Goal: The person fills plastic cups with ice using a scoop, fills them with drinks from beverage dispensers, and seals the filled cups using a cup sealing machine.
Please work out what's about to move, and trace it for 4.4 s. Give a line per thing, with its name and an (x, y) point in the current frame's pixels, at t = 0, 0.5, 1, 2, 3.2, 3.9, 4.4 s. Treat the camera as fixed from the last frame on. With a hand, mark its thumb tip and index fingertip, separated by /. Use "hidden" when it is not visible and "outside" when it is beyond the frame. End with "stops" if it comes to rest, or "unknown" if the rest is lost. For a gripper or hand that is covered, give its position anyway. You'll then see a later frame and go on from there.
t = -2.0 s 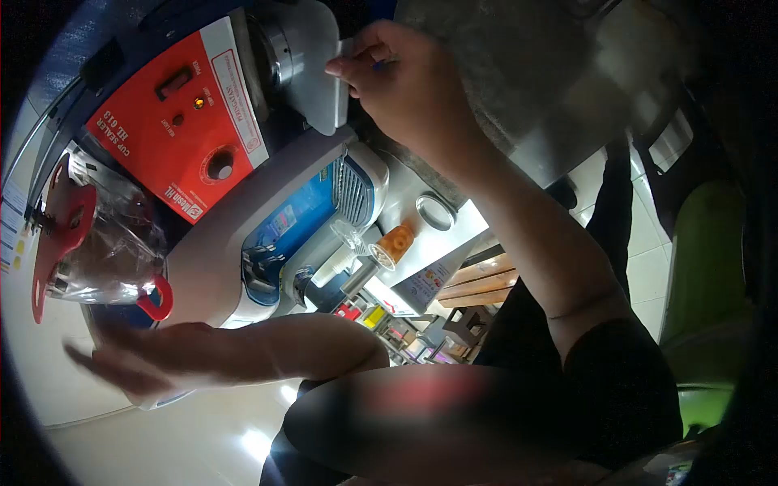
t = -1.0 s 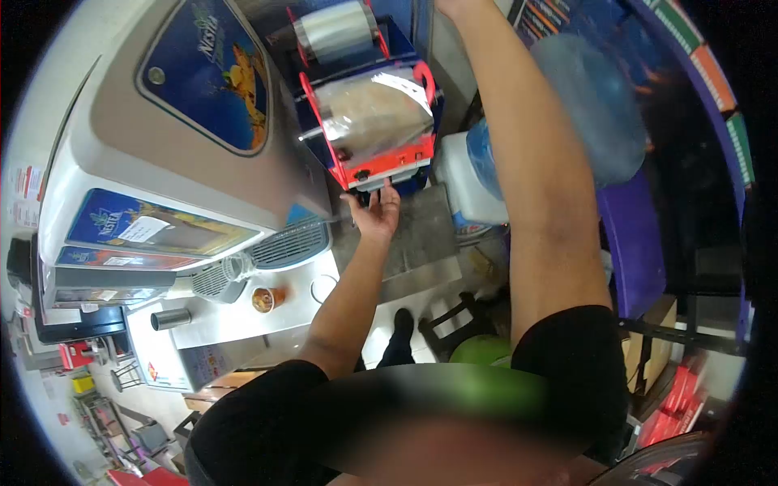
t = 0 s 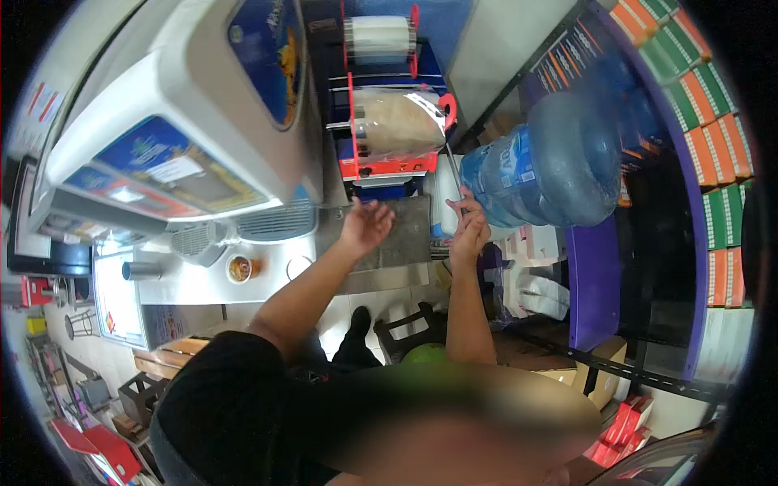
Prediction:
sliding metal cup sealer tray: (389, 180) (389, 180) hidden hidden (396, 227) stops
cup sealer lever handle: (455, 173) (456, 179) (471, 191) hidden hidden hidden hidden
left hand: (346, 200)/(374, 207) (258, 377)/(263, 365) (224, 370)/(233, 371) (237, 346)/(241, 343) (399, 224)/(391, 191) (395, 227)/(386, 197) (384, 218)/(368, 189)
right hand: (483, 217)/(461, 222) (480, 210)/(461, 210) (498, 205)/(482, 195) (404, 198)/(399, 198) (400, 245)/(394, 232) (405, 209)/(397, 206) (406, 205)/(394, 210)

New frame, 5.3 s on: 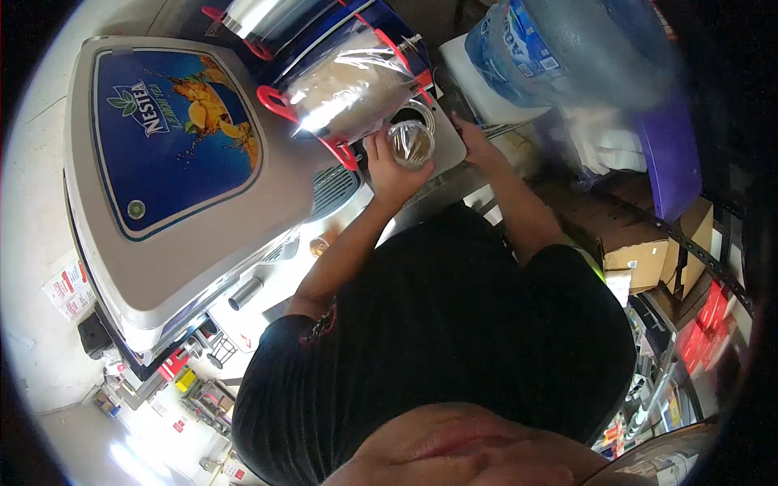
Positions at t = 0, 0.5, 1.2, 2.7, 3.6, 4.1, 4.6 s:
clear plastic cup of yellowish iced tea: (410, 143) (381, 224) (319, 314) (301, 380) (340, 356) (351, 345) (399, 299)
sliding metal cup sealer tray: (440, 141) (415, 150) (422, 142) stops
left hand: (426, 159)/(389, 127) (394, 239)/(366, 205) (332, 322)/(305, 300) (278, 386)/(274, 380) (324, 350)/(323, 348) (340, 338)/(338, 335) (390, 285)/(391, 285)
right hand: (449, 118)/(441, 122) (400, 143)/(403, 115) (379, 219)/(374, 189) (314, 381)/(290, 360) (340, 362)/(329, 336) (348, 351)/(341, 329) (390, 306)/(392, 281)

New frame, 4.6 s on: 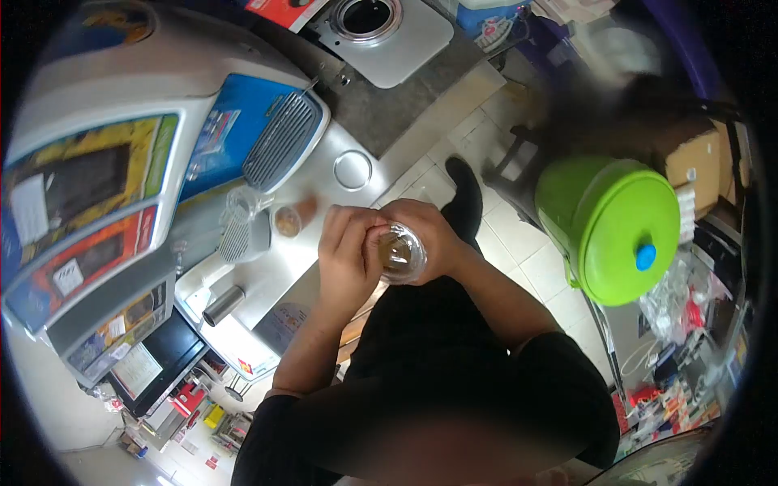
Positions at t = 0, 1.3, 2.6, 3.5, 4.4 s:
clear plastic cup of yellowish iced tea: (399, 253) (457, 161) (462, 149) (464, 146) (473, 147)
metal adapter ring: (353, 170) (349, 94) (376, 8) (365, 18) (362, 17)
left hand: (377, 227)/(376, 224) (370, 98)/(341, 58) (391, 12)/outside (347, 10)/(339, 15) (493, 134)/(474, 77)
right hand: (387, 272)/(381, 223) (443, 177)/(448, 141) (449, 163)/(457, 131) (449, 162)/(457, 129) (454, 169)/(462, 123)

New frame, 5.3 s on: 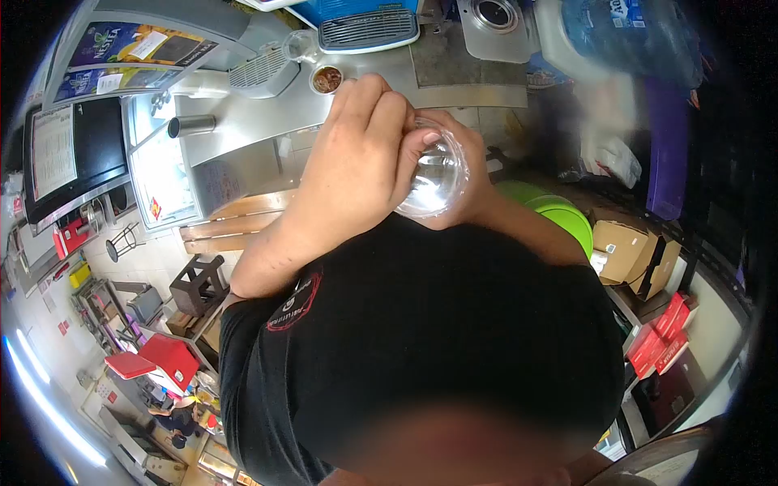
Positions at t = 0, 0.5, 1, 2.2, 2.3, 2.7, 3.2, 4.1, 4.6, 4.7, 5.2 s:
clear plastic cup of yellowish iced tea: (430, 169) (460, 157) (483, 161) (482, 144) (485, 144) (473, 130) (435, 122) (420, 103) (462, 121) (479, 118) (554, 109)
left hand: (416, 130)/(406, 118) (457, 137)/(450, 114) (495, 129)/(478, 121) (484, 212)/(476, 167) (495, 228)/(468, 170) (491, 169)/(398, 116) (421, 73)/(389, 85) (345, 79)/(356, 63) (414, 137)/(387, 115) (435, 132)/(404, 114) (526, 111)/(494, 96)
right hand: (393, 200)/(405, 120) (410, 178)/(444, 100) (424, 155)/(457, 101) (423, 179)/(447, 82) (425, 185)/(455, 81) (432, 183)/(473, 79) (391, 167)/(431, 77) (368, 121)/(452, 67) (410, 137)/(483, 88) (427, 132)/(501, 86) (504, 111)/(569, 82)

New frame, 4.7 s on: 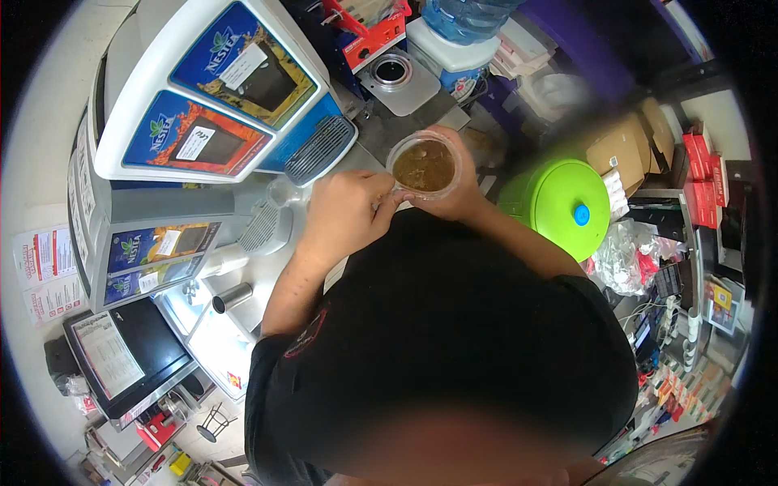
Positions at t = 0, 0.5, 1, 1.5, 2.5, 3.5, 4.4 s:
clear plastic cup of yellowish iced tea: (424, 165) (464, 116) (491, 110) (484, 144) (394, 205) (359, 196) (306, 373)
left hand: (404, 196)/(378, 199) (447, 135)/(421, 144) (477, 127)/(461, 129) (458, 141)/(459, 154) (369, 192)/(384, 206) (398, 232)/(347, 183) (317, 361)/(294, 379)
right hand: (402, 199)/(422, 133) (438, 146)/(459, 88) (477, 144)/(485, 78) (486, 169)/(468, 108) (393, 218)/(372, 186) (349, 218)/(337, 181) (215, 289)/(197, 293)

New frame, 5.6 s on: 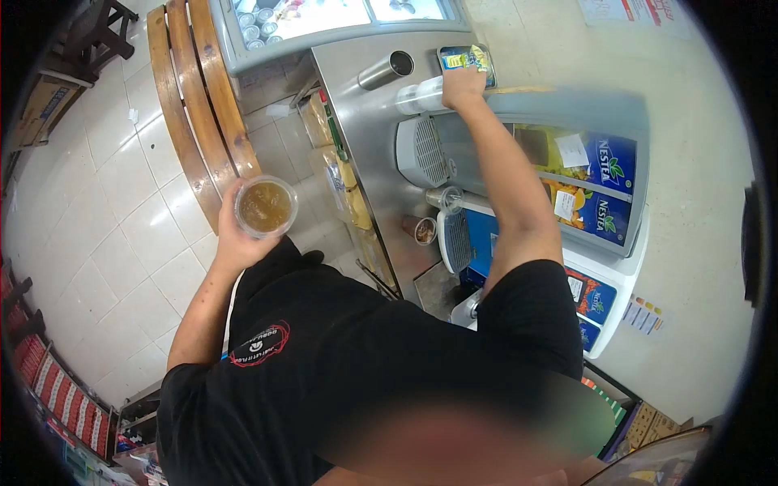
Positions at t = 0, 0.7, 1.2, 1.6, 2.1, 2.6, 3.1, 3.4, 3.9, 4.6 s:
clear plastic cup of yellowish iced tea: (265, 207) (393, 154) (492, 249) (469, 222) (443, 213) (451, 207) (448, 201) (453, 210) (421, 193) (455, 227)
stack of clear plastic cups: (428, 96) (400, 276) (395, 295) (389, 302) (391, 305) (410, 308) (414, 303) (410, 309) (426, 311) (441, 319)
left hand: (280, 227)/(250, 178) (395, 194)/(398, 114) (477, 270)/(498, 220) (463, 248)/(473, 189) (445, 238)/(442, 178) (449, 229)/(449, 176) (447, 225)/(443, 169) (453, 230)/(449, 181) (417, 212)/(419, 169) (425, 290)/(448, 254)
right hand: (451, 93)/(452, 84) (420, 303)/(429, 257) (397, 303)/(415, 275) (376, 314)/(384, 273) (381, 324)/(382, 272) (400, 315)/(393, 281) (407, 309)/(412, 286) (400, 317)/(407, 298) (412, 335)/(429, 300) (429, 328)/(449, 297)

